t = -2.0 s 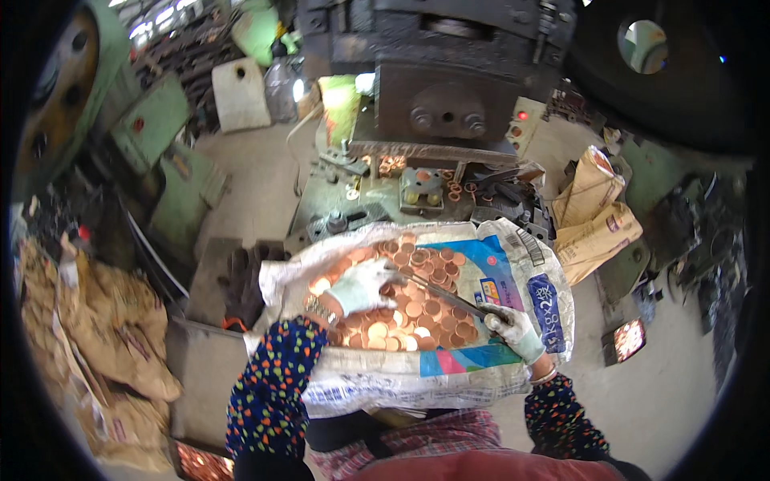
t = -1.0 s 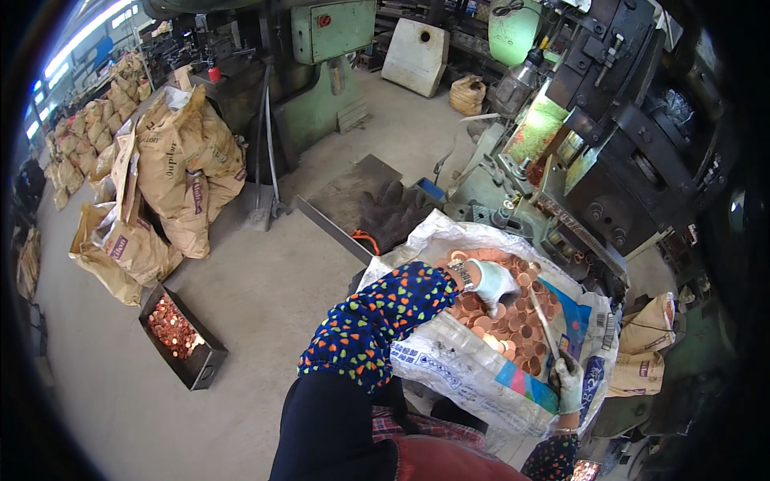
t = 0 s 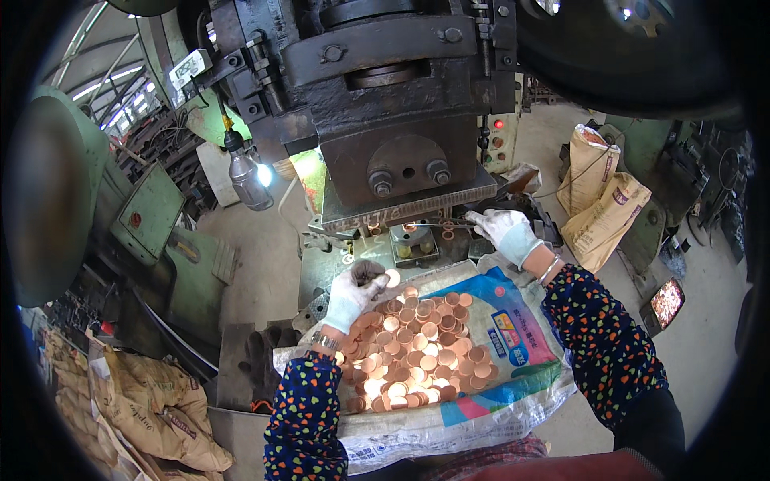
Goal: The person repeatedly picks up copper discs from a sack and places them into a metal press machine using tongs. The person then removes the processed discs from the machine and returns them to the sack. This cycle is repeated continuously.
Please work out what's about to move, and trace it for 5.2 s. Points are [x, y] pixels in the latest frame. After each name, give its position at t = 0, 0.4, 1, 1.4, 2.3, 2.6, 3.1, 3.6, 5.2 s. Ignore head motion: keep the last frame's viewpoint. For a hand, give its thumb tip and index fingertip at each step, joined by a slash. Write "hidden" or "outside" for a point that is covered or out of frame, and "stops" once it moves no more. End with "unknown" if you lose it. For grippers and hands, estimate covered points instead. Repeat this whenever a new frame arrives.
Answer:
metal tongs: [448, 224] [463, 229] [447, 244] [475, 301] [457, 320] [458, 319] [466, 261] [456, 217] [446, 238]
copper disc: [392, 278] [400, 229] [409, 227] [409, 227] [409, 227] [409, 227] [409, 227] hidden hidden
copper disc: hidden hidden hidden hidden hidden hidden hidden [397, 280] [408, 228]
left hand: [385, 278]/[381, 273] [394, 226]/[382, 229] [404, 243]/[399, 239] [426, 371]/[435, 338] [411, 337]/[413, 320] [411, 343]/[409, 333] [398, 342]/[395, 331] [390, 285]/[390, 284] [417, 341]/[415, 325]
right hand: [480, 228]/[476, 216] [498, 244]/[493, 230] [481, 255]/[477, 245] [499, 316]/[493, 303] [492, 340]/[488, 328] [492, 340]/[487, 331] [511, 273]/[501, 263] [477, 228]/[476, 217] [484, 255]/[481, 245]

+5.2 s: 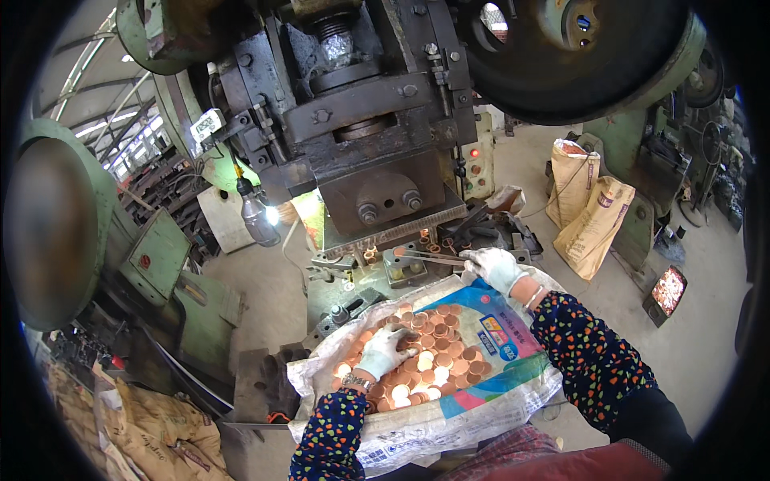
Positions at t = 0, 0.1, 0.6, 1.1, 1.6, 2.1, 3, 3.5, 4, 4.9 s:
metal tongs: [433, 257] [433, 255] [451, 289] [437, 342] [432, 339] [462, 322] [443, 265] [431, 277] [440, 318] [444, 375]
left hand: [416, 351]/[414, 337] [416, 351]/[412, 336] [415, 345]/[409, 325] [400, 343]/[392, 322] [394, 337]/[391, 327] [389, 343]/[387, 337] [379, 277]/[369, 274] [388, 272]/[380, 272] [380, 351]/[379, 339] [381, 387]/[375, 371]
right hand: [467, 268]/[465, 260] [464, 259]/[462, 253] [472, 298]/[467, 286] [469, 354]/[463, 343] [465, 350]/[459, 338] [485, 334]/[478, 319] [470, 274]/[464, 258] [465, 283]/[461, 271] [469, 324]/[463, 314] [484, 386]/[481, 374]

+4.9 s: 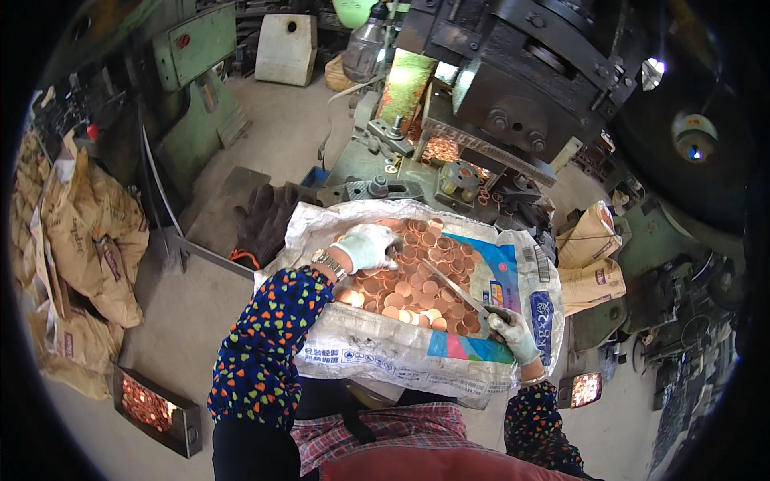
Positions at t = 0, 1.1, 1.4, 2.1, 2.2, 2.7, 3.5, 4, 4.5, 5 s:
metal tongs: [457, 290] [501, 212] [491, 190] [497, 203] [495, 202] [489, 200] [448, 279] [450, 282] [472, 268] [500, 200]
copper disc: hidden hidden [421, 202] [445, 186] [448, 183] [463, 173] stops
left hand: [394, 266]/[396, 248] [404, 227]/[402, 215] [412, 198]/[410, 193] [458, 176]/[447, 170] [457, 176]/[449, 170] [429, 222]/[428, 212] [403, 263]/[407, 247] [400, 259]/[401, 240] [401, 243]/[403, 237] [420, 228]/[414, 220]
right hand: [492, 318]/[484, 310] [527, 240]/[525, 228] [515, 210]/[516, 197] [519, 227]/[518, 215] [518, 225]/[517, 214] [510, 226]/[510, 214] [474, 315]/[468, 303] [471, 312]/[468, 301] [499, 309]/[491, 295] [525, 226]/[525, 214]

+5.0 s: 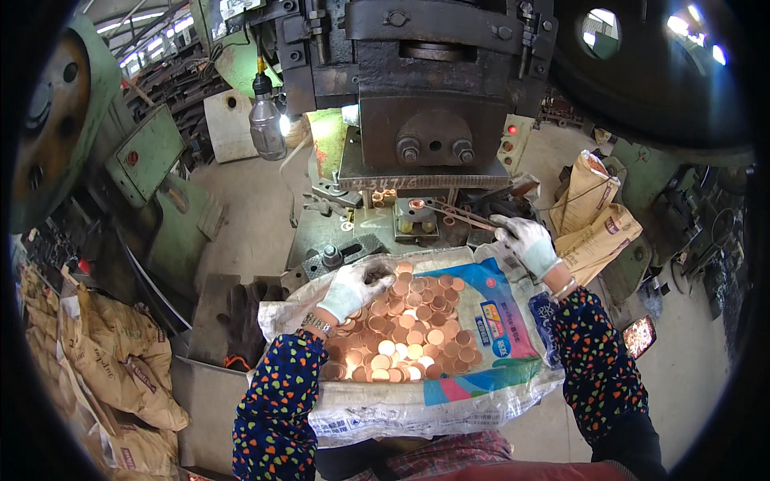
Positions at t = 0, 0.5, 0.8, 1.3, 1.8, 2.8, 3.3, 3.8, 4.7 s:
metal tongs: [463, 216] [472, 210] [461, 225] [451, 229] [444, 317] [445, 315] [469, 242] [472, 207] [457, 223]
copper disc: hidden [400, 215] [406, 211] [417, 204] [417, 204] [417, 204] [417, 204] hidden hidden
copper disc: hidden hidden hidden hidden hidden hidden hidden [389, 227] [415, 205]
left hand: [389, 278]/[383, 271] [398, 215]/[392, 212] [416, 206]/[400, 208] [408, 221]/[403, 216] [413, 323]/[412, 304] [395, 306]/[394, 294] [387, 284]/[384, 278] [385, 227]/[379, 222] [407, 219]/[400, 211]
right hand: [499, 234]/[495, 220] [496, 225]/[492, 210] [498, 244]/[496, 230] [485, 248]/[482, 236] [484, 342]/[479, 328] [482, 339]/[475, 328] [509, 266]/[505, 253] [488, 220]/[485, 206] [490, 242]/[487, 231]

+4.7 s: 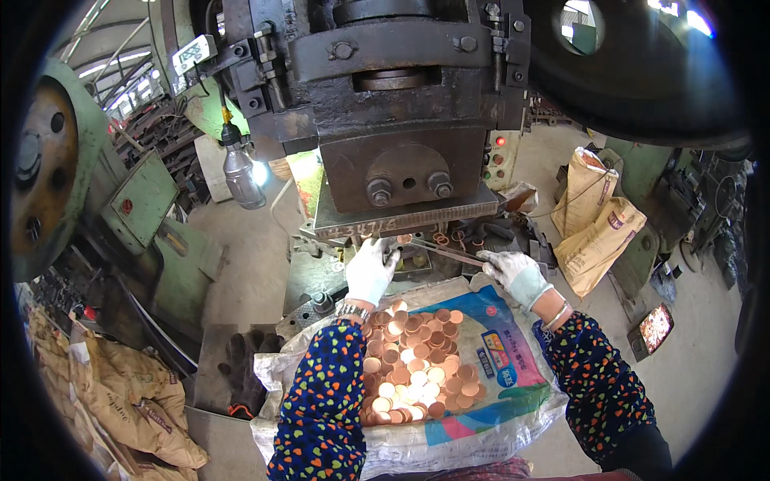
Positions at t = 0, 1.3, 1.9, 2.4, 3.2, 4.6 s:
metal tongs: [449, 251] [410, 365] [409, 364] [449, 347] [443, 238] [445, 249]
left hand: [397, 254]/[389, 246] [369, 358]/[362, 336] [359, 356]/[356, 343] [373, 360]/[361, 337] [366, 367]/[355, 349] [401, 243]/[393, 240]
right hand: [486, 267]/[482, 255] [454, 379]/[448, 366] [455, 379]/[447, 367] [487, 375]/[478, 356] [473, 246]/[469, 234] [482, 264]/[478, 250]

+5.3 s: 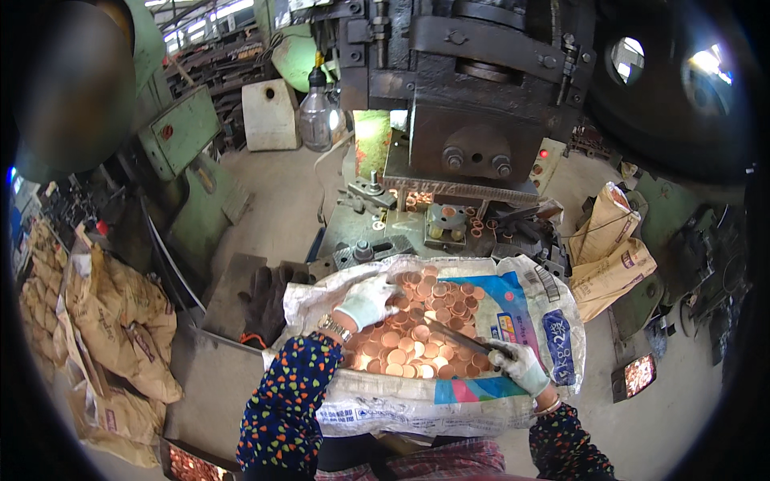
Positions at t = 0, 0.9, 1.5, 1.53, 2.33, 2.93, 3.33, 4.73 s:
metal tongs: [460, 338] [454, 330] [498, 275] [492, 263] [503, 228] [486, 230] [479, 282] [463, 319]
copper disc: hidden hidden hidden hidden [433, 220] [442, 216] [448, 212] hidden
left hand: [396, 312]/[399, 293] [400, 301]/[401, 287] [393, 293]/[389, 284] [393, 293]/[390, 283] [427, 216]/[420, 210] [442, 215]/[435, 210] [416, 290]/[416, 276] [396, 288]/[390, 278]
right hand: [495, 354]/[489, 340] [494, 352]/[486, 341] [526, 298]/[523, 286] [531, 287]/[528, 274] [527, 247]/[525, 233] [513, 250]/[512, 240] [509, 301]/[507, 290] [498, 341]/[491, 331]

